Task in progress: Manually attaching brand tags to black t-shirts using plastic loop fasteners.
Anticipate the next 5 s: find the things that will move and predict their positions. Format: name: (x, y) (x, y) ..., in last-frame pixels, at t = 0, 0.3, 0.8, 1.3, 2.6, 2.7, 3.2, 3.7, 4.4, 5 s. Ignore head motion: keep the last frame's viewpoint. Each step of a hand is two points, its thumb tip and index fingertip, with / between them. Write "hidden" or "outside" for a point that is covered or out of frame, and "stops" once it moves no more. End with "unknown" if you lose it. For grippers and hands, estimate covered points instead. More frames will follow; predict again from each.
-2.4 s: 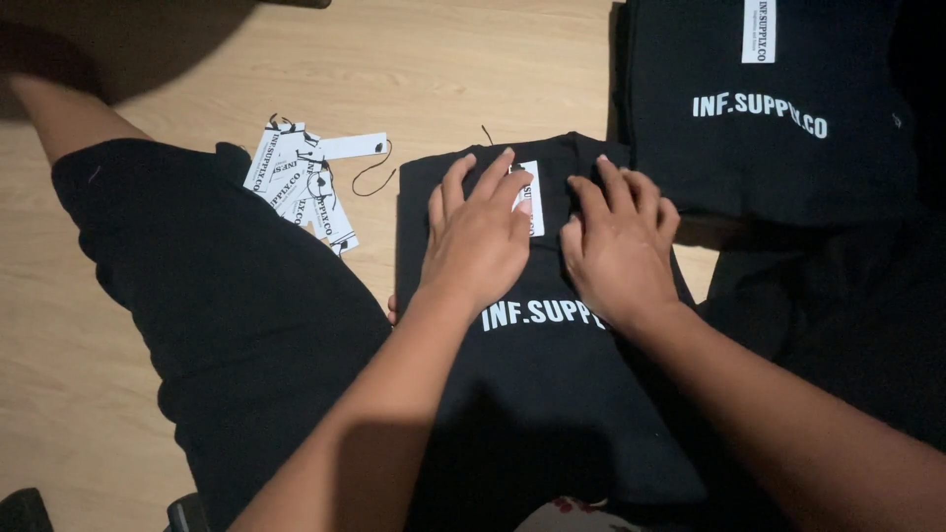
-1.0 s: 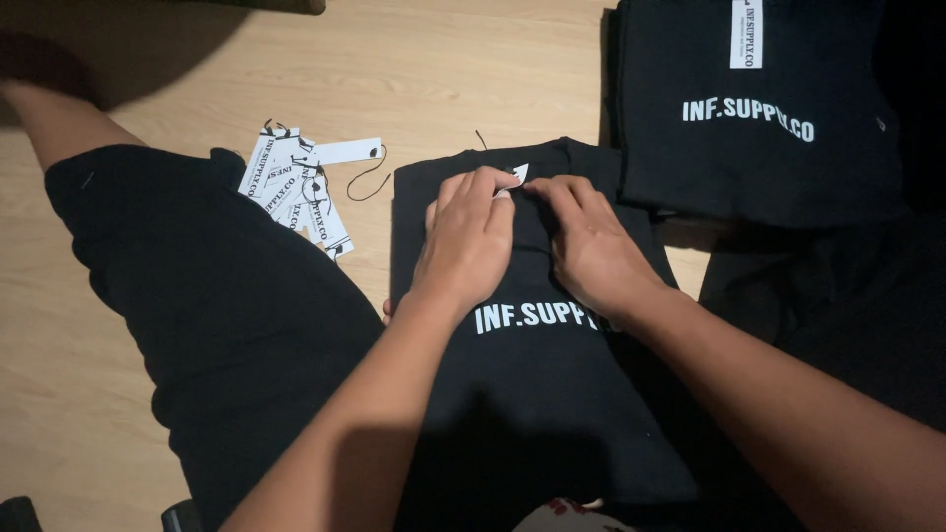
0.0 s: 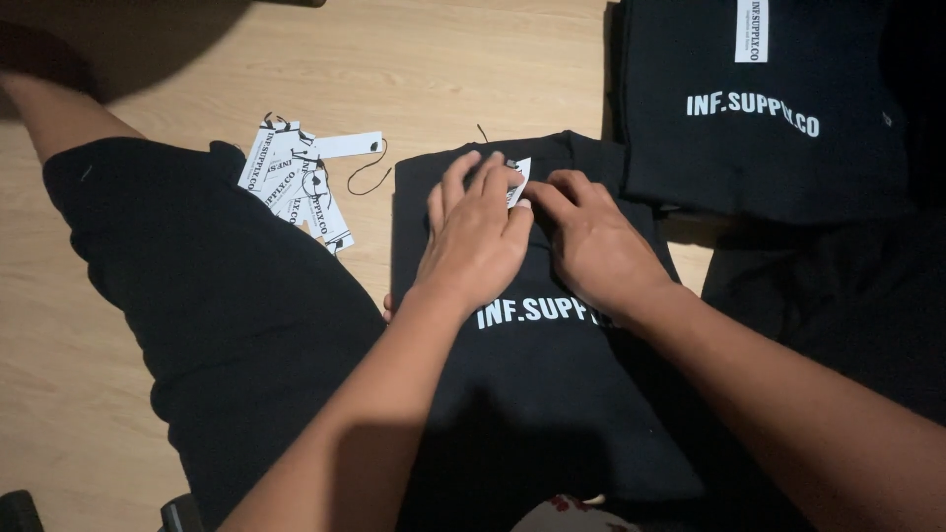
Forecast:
left hand: (517, 205)/(517, 183) (516, 208)/(518, 184) (519, 208)/(521, 180) (522, 210)/(520, 180) (443, 188)/(415, 159) (428, 189)/(400, 165) (429, 182)/(387, 178) (423, 174)/(403, 159) (437, 185)/(402, 177) (433, 179)/(387, 162)
right hand: (568, 227)/(526, 192) (564, 230)/(526, 189) (565, 231)/(526, 188) (560, 231)/(525, 191) (617, 195)/(625, 152) (622, 191)/(627, 152) (623, 205)/(651, 155) (610, 211)/(626, 152) (632, 188)/(654, 143) (645, 175)/(655, 177)

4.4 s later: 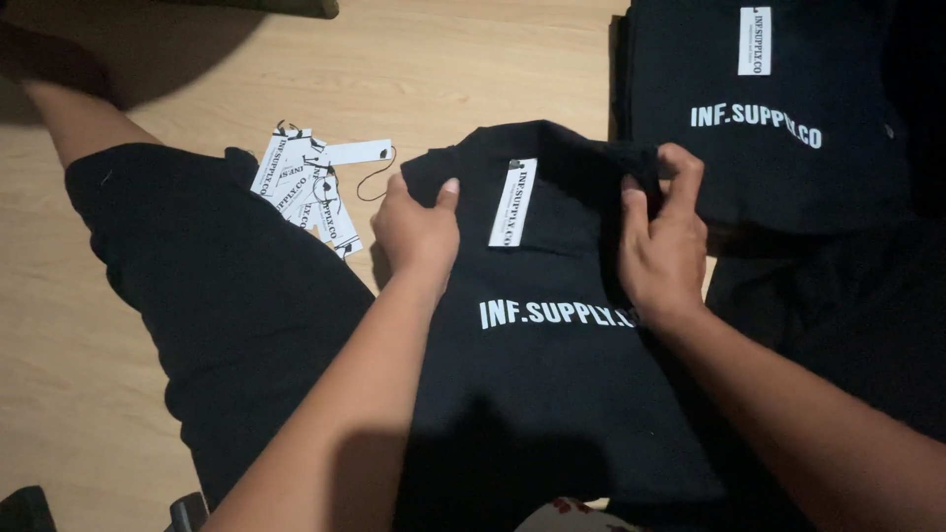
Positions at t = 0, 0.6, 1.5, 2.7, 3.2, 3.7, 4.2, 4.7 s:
white printed brand tag: (513, 202) (515, 203) (510, 207) (511, 215) (517, 203) (518, 179) stops
left hand: (444, 193)/(410, 185) (441, 187)/(396, 171) (445, 226)/(375, 198) (441, 237)/(392, 175) (510, 240)/(511, 200) (495, 195)/(506, 186) (486, 192)/(502, 188) (495, 196)/(503, 191)
right hand: (636, 195)/(657, 151) (648, 183)/(658, 185) (591, 240)/(610, 218) (623, 251)/(612, 227) (625, 260)/(619, 214) (560, 232)/(545, 191) (557, 239)/(535, 198) (557, 238)/(537, 199)

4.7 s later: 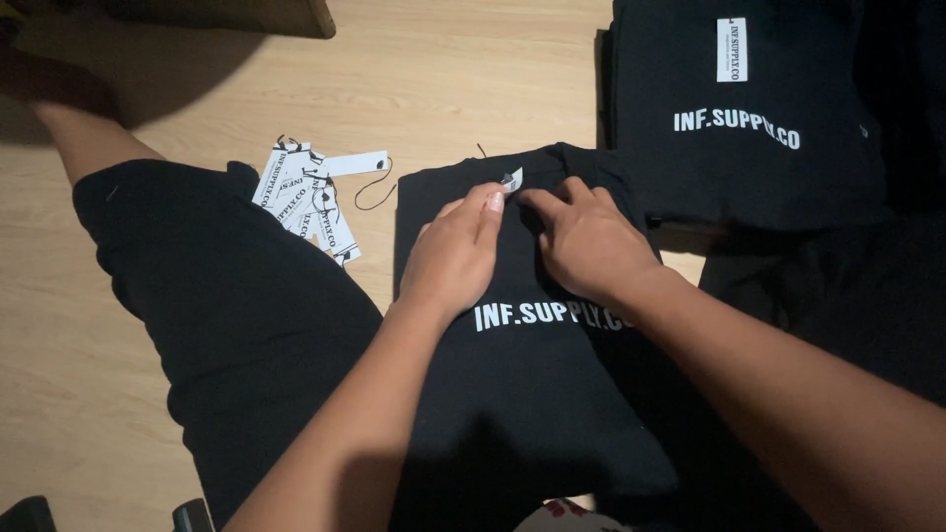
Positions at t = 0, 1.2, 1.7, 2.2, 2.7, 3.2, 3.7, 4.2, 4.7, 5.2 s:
folded black t-shirt with white logo: (537, 319) (537, 319) (537, 319) (537, 319) (537, 316) (535, 316) (538, 317) (540, 318) (542, 316) (542, 295)
white printed brand tag: (510, 182) (513, 206) (513, 206) (513, 206) (513, 206) (509, 206) (512, 204) (521, 207) (516, 204) (513, 185)
left hand: (491, 196)/(498, 192) (471, 201)/(460, 186) (485, 203)/(452, 181) (414, 211)/(371, 199) (419, 213)/(397, 207) (413, 215)/(392, 214) (434, 210)/(398, 186) (458, 208)/(462, 189) (428, 217)/(376, 209) (422, 211)/(418, 157)
right hand: (551, 237)/(531, 201) (561, 231)/(579, 197) (555, 222)/(592, 182) (610, 224)/(645, 171) (615, 224)/(633, 207) (618, 226)/(635, 195) (631, 226)/(636, 207) (630, 227)/(637, 211) (634, 210)/(650, 192) (628, 221)/(602, 188)

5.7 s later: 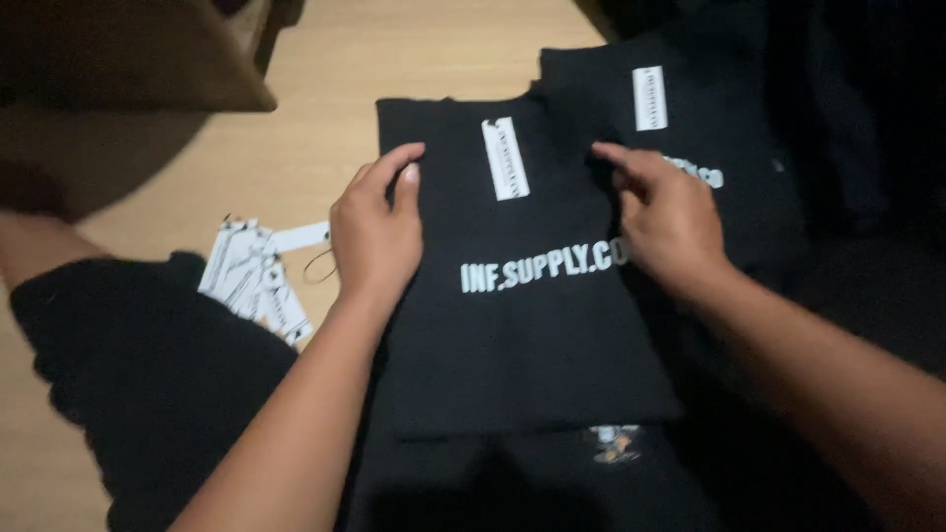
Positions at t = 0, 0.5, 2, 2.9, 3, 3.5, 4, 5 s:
folded black t-shirt with white logo: (532, 269) (627, 199) (660, 161) (670, 139) stops
white printed brand tag: (506, 158) (610, 106) (650, 62) (655, 53) stops
left hand: (406, 173)/(420, 151) (526, 117)/(533, 98) (581, 119)/(580, 97) (606, 177)/(569, 151) (568, 194)/(529, 180) (484, 255)/(465, 236) (486, 270)/(483, 258) (479, 257)/(478, 263)
right hand: (626, 201)/(598, 159) (720, 160)/(681, 121) (735, 148)/(763, 125) (696, 162)/(734, 142) (685, 173)/(718, 159) (515, 246)/(532, 202) (500, 287)/(496, 247) (502, 288)/(499, 262)

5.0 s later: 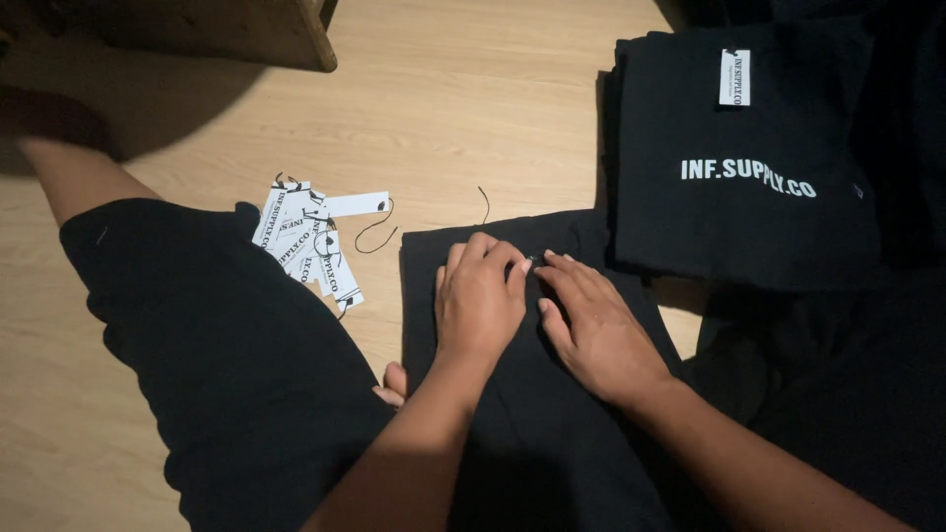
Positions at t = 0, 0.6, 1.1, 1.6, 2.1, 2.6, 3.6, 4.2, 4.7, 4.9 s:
blank white tag: (356, 204) (356, 204) (356, 204) (356, 204) (356, 204) (343, 217) (371, 256) stops
left hand: (522, 267)/(518, 272) (523, 272)/(520, 273) (489, 252)/(493, 245) (417, 246)/(419, 229) (389, 252)/(384, 255) (278, 187)/(274, 187) (520, 250)/(518, 241) (511, 246)/(510, 239) stops
right hand: (545, 304)/(542, 274) (550, 303)/(550, 262) (544, 300)/(535, 268) (544, 303)/(529, 258) (543, 301)/(532, 256) stops

